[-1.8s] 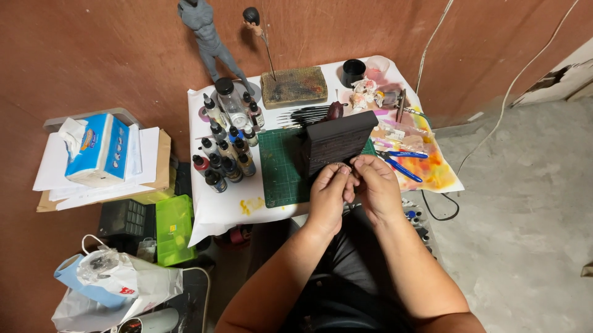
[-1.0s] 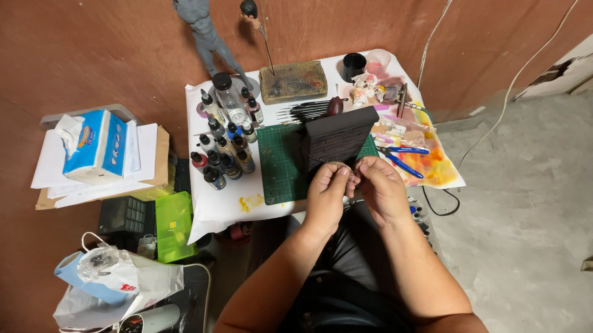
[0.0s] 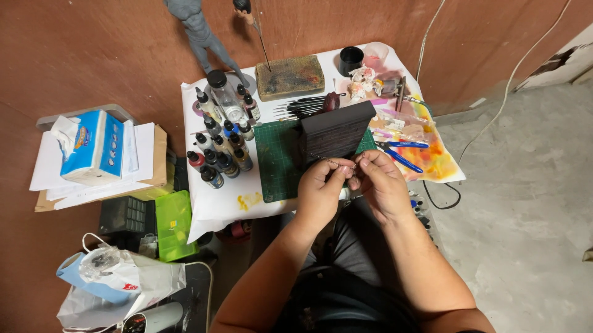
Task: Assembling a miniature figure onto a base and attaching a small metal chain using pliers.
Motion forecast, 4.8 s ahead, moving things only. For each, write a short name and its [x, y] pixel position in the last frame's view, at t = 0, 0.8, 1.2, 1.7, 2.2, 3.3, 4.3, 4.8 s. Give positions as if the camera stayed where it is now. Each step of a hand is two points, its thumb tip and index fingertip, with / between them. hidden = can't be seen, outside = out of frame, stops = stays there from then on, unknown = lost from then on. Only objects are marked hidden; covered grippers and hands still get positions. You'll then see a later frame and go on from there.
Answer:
right hand: [363, 161]/[359, 161] [355, 170]/[361, 161] [357, 173]/[364, 161] [354, 170]/[362, 157] [358, 168]/[367, 155] [355, 164]/[368, 153] [353, 167]/[366, 154] [351, 166]/[363, 154]

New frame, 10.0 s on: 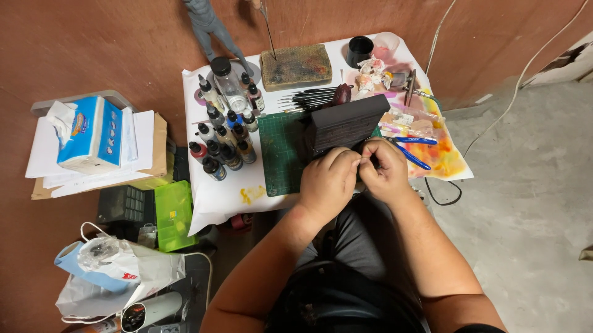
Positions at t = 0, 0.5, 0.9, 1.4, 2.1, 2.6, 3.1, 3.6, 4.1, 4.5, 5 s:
right hand: [361, 158]/[364, 160] [365, 158]/[367, 159] [366, 170]/[368, 163] [356, 180]/[355, 166] [359, 174]/[364, 156] [361, 159]/[363, 154] [371, 158]/[372, 154] [371, 161]/[375, 157] [366, 162]/[372, 156] stops

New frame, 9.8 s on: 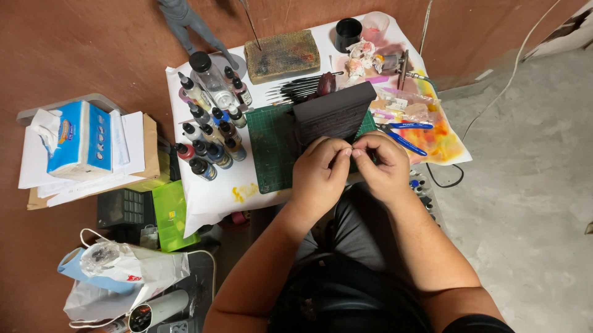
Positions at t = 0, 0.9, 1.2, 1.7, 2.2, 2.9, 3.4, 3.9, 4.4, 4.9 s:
blue-handled pliers: [403, 132] [395, 133] [397, 132] [399, 133] [385, 156] [378, 158] stops
right hand: [352, 148]/[356, 147] [394, 136]/[394, 130] [403, 148]/[407, 128] [403, 144]/[407, 123] [384, 163]/[385, 140] [377, 169]/[379, 144] [376, 169]/[377, 147] [380, 168]/[379, 146] stops

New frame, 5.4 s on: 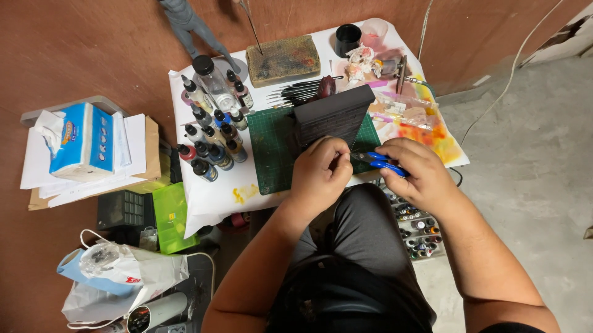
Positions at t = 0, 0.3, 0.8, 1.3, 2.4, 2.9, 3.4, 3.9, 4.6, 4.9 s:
blue-handled pliers: [380, 161] [381, 161] [384, 159] [383, 160] [383, 162] [382, 161] [384, 159] [396, 147] [392, 158] [391, 155]
right hand: [380, 168]/[377, 151] [381, 167]/[376, 152] [387, 163]/[380, 152] [387, 164]/[379, 156] [383, 168]/[381, 155] [380, 169]/[379, 150] [383, 167]/[381, 148] [358, 151]/[374, 141] [355, 159]/[375, 150] [358, 154]/[376, 145]

